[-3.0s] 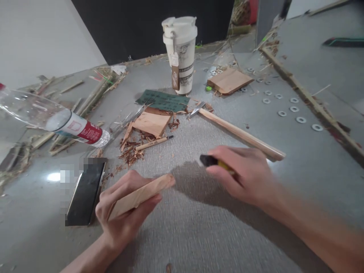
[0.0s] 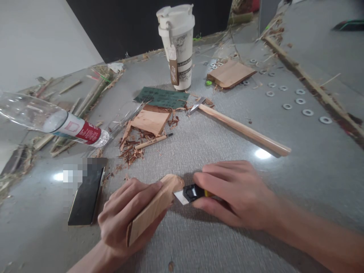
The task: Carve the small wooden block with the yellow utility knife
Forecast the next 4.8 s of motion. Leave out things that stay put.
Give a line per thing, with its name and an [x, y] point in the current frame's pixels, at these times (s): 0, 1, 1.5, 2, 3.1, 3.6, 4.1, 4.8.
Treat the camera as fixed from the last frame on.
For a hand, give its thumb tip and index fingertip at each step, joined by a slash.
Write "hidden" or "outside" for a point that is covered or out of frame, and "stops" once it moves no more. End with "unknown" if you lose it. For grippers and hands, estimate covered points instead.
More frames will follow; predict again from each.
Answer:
small wooden block: [154, 208] [154, 208] [153, 209] hidden [153, 209] [153, 210] [163, 229] [151, 212]
yellow and black utility knife: [204, 193] [204, 192] [203, 190] [222, 142] [203, 194] [203, 193] [231, 139] [203, 195]
right hand: [194, 202]/[203, 193] [193, 201]/[204, 193] [192, 199]/[202, 189] [208, 147]/[220, 156] [191, 201]/[206, 197] [191, 201]/[205, 196] [217, 140]/[225, 151] [190, 200]/[204, 197]

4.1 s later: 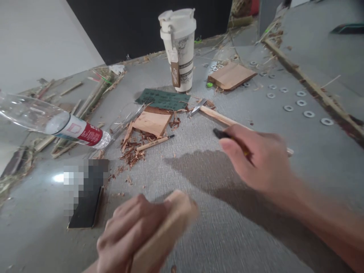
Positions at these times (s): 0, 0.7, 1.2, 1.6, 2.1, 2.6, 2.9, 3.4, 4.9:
small wooden block: [166, 234] [154, 216] [150, 208] [147, 202] [153, 210] [149, 225] [150, 208] [153, 212] [166, 201]
yellow and black utility knife: [233, 141] [206, 197] [208, 172] [211, 176] [204, 194] [223, 148] [210, 184] [204, 195] [201, 203]
left hand: [167, 227]/[172, 221] [165, 203]/[166, 198] unknown
right hand: [219, 142]/[227, 152] [193, 203]/[206, 200] [203, 165]/[210, 168] [199, 179]/[208, 182] [192, 204]/[207, 201] [209, 150]/[222, 161] [197, 189]/[208, 191] [192, 201]/[207, 201] [190, 212]/[196, 206]

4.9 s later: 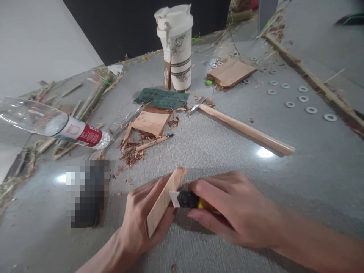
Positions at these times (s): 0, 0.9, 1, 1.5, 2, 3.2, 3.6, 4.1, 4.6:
small wooden block: [165, 200] [172, 207] [175, 218] [161, 195] [164, 196] [174, 206] [168, 200] [169, 198] [176, 207]
yellow and black utility knife: [200, 202] [214, 161] [228, 139] [203, 193] [201, 197] [223, 151] [204, 197] [204, 195] [226, 140]
left hand: [169, 200]/[181, 178] [174, 205]/[180, 190] [174, 211]/[181, 188] [165, 194]/[170, 171] [166, 195]/[169, 168] [173, 202]/[175, 174] [169, 197]/[171, 169] [170, 197]/[172, 168] [170, 200]/[173, 172]
right hand: [189, 211]/[196, 205] [206, 163]/[216, 170] [212, 147]/[224, 156] [194, 200]/[204, 197] [190, 205]/[202, 201] [211, 154]/[221, 162] [194, 205]/[205, 205] [193, 200]/[205, 199] [215, 146]/[223, 153]

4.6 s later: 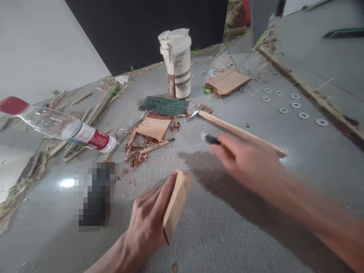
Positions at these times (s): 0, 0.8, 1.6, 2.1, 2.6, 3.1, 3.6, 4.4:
small wooden block: [176, 206] [169, 197] [175, 210] [168, 199] [169, 199] [169, 200] [169, 199] [174, 197]
yellow and black utility knife: [222, 144] [200, 191] [233, 130] [202, 186] [201, 189] [201, 189] [201, 189] [208, 164]
right hand: [211, 150]/[220, 156] [190, 197]/[202, 200] [217, 138]/[226, 149] [192, 192]/[206, 195] [192, 197]/[207, 200] [191, 195]/[207, 199] [191, 194]/[204, 198] [205, 160]/[213, 165]

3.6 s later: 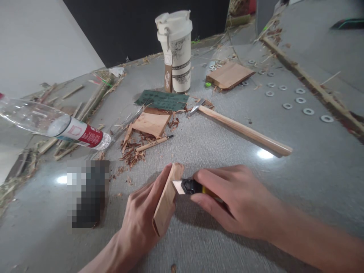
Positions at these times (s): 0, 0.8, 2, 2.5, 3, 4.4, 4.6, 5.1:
small wooden block: [168, 199] [174, 197] [165, 199] [162, 197] [162, 197] [189, 233] [164, 200] [165, 201]
yellow and black utility knife: [203, 190] [210, 162] [201, 190] [211, 164] [203, 187] [227, 133] [215, 161] [204, 188]
left hand: [168, 198]/[172, 169] [170, 199]/[173, 171] [169, 198]/[168, 166] [170, 196]/[169, 168] [169, 197]/[173, 173] [189, 233]/[193, 191] [171, 199]/[172, 170] [171, 201]/[174, 174]
right hand: [192, 195]/[206, 199] [207, 158]/[215, 163] [190, 198]/[202, 197] [200, 166]/[211, 171] [191, 194]/[205, 196] [215, 136]/[225, 147] [204, 163]/[216, 169] [193, 193]/[208, 196]

